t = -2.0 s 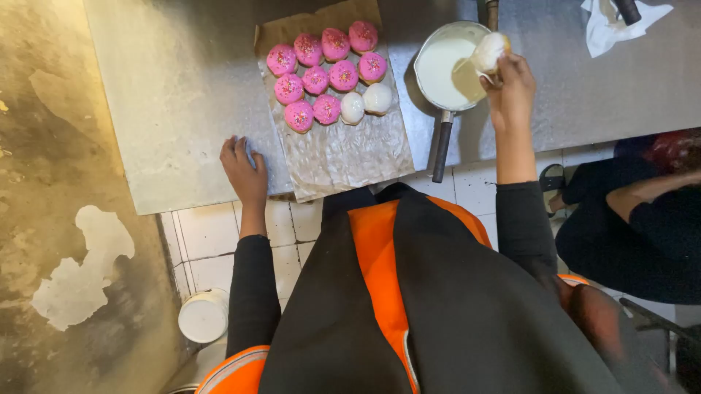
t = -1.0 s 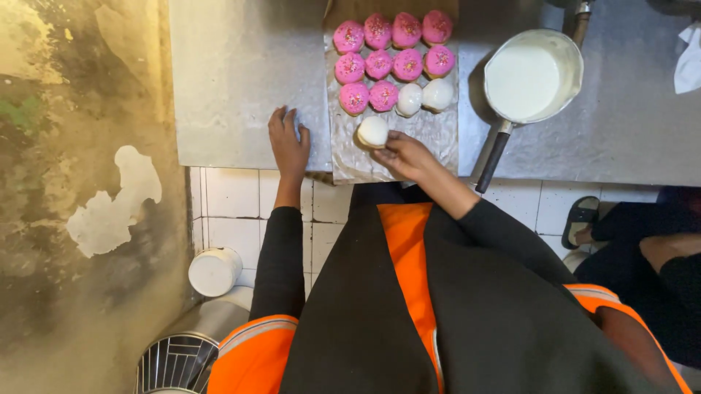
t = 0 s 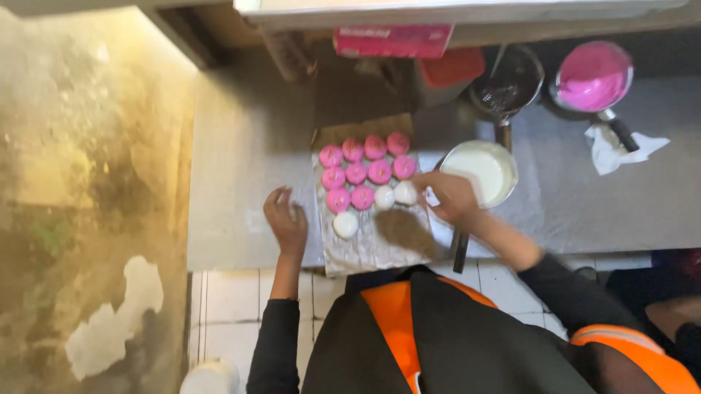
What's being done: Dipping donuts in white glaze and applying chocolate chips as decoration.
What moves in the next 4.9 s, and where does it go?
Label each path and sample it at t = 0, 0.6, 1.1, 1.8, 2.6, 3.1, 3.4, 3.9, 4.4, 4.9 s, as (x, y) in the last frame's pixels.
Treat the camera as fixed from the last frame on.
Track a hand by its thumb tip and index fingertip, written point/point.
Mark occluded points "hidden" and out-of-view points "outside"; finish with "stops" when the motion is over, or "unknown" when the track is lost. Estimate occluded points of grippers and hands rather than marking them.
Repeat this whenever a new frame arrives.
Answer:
white-glazed donut: hidden hidden hidden hidden hidden (492, 154) (467, 171) (479, 161) (522, 129) (540, 133)
large metal baking tray: (449, 8) outside outside outside hidden hidden hidden hidden hidden hidden
left hand: (294, 205)/(289, 190) (563, 36)/(578, 9) (425, 186)/(406, 138) (207, 91)/(152, 38) (258, 154)/(217, 139) (271, 226)/(247, 215) (274, 227)/(250, 215) stops
right hand: (418, 194)/(414, 183) outside (487, 113)/(462, 130) (273, 88)/(274, 81) unknown

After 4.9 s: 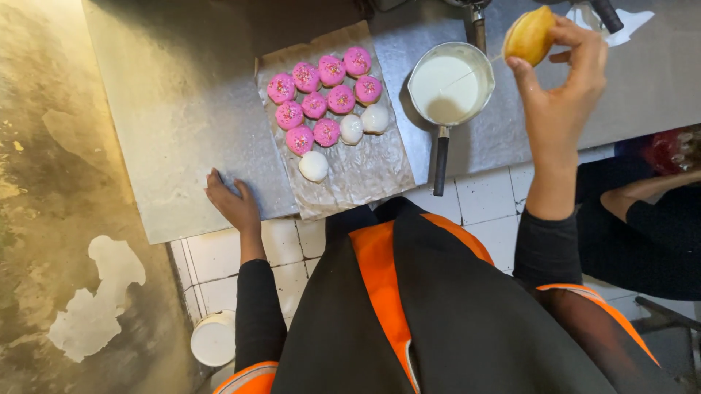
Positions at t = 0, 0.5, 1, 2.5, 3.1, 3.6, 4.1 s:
white-glazed donut: (529, 37) (469, 87) (475, 85) (335, 164) stops
white-glazed donut: hidden hidden hidden hidden hidden (513, 13) (446, 87)
left hand: (236, 180)/(214, 170) (235, 179)/(216, 168) (236, 179)/(218, 169) (238, 189)/(224, 179) (235, 186)/(222, 176) (234, 184)/(222, 175) (237, 183)/(228, 174)
right hand: (508, 70)/(540, 44) (472, 90)/(483, 83) (486, 95)/(474, 87) (400, 71)/(397, 64) unknown

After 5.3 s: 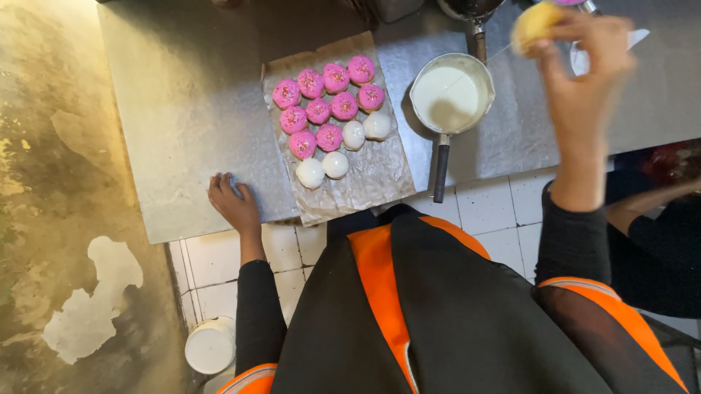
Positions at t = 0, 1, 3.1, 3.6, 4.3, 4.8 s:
white-glazed donut: (537, 28) (476, 89) (361, 164) stops
white-glazed donut: hidden hidden hidden hidden (487, 29) (441, 99)
right hand: (539, 51)/(547, 39) (487, 100)/(481, 95) unknown

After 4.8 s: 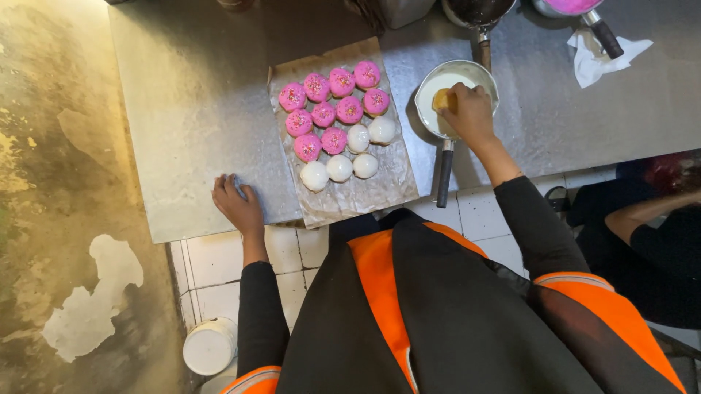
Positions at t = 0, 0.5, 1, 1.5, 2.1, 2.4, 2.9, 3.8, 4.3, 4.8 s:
white-glazed donut: (445, 102) (504, 52) (469, 90) (494, 70) (472, 96) (418, 132) (387, 157) stops
right hand: (442, 110)/(451, 94) (503, 62)/(514, 53) (471, 92)/(479, 87) (491, 79)/(502, 74) (484, 104)/(478, 96) (432, 137)/(430, 125) (402, 156)/(400, 152) unknown

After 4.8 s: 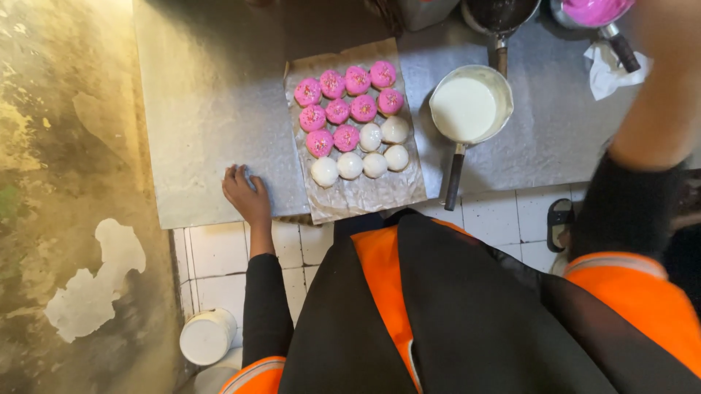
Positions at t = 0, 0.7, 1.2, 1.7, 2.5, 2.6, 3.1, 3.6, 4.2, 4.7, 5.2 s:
white-glazed donut: hidden (465, 98) (530, 47) (555, 47) (489, 97) (487, 98) (366, 185) (335, 201) (339, 197) stops
brown parchment paper sheet: (354, 131) (354, 131) (354, 131) (354, 131) (354, 131) (354, 131) (354, 131) (354, 131) (365, 130) stops
left hand: (251, 178)/(243, 169) (250, 177)/(244, 168) (250, 177)/(244, 167) (250, 177)/(243, 168) (252, 177)/(245, 169) (252, 178)/(245, 169) (256, 181)/(250, 171) (254, 182)/(249, 172) (318, 76)/(314, 67) (327, 63)/(320, 60) (325, 60)/(320, 55)

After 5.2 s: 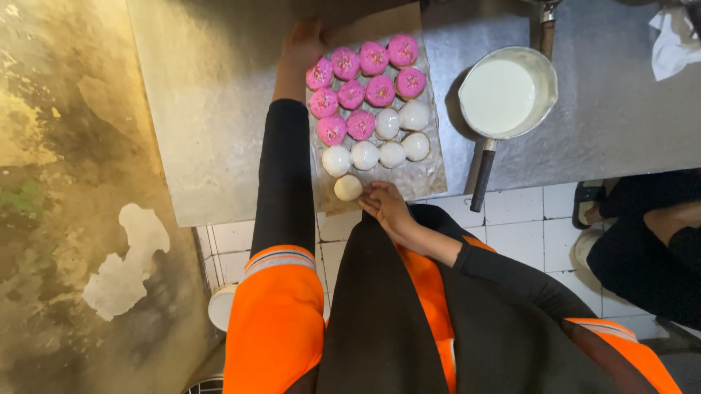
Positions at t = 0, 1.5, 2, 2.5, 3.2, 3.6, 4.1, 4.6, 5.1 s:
white-glazed donut: hidden hidden hidden hidden (478, 98) (551, 63) (554, 67) (507, 95) (470, 116)
brown parchment paper sheet: (372, 112) (358, 119) stops
left hand: (325, 32)/(319, 26) (254, 183)/(242, 171) (254, 183)/(246, 171) (253, 177)/(246, 166) stops

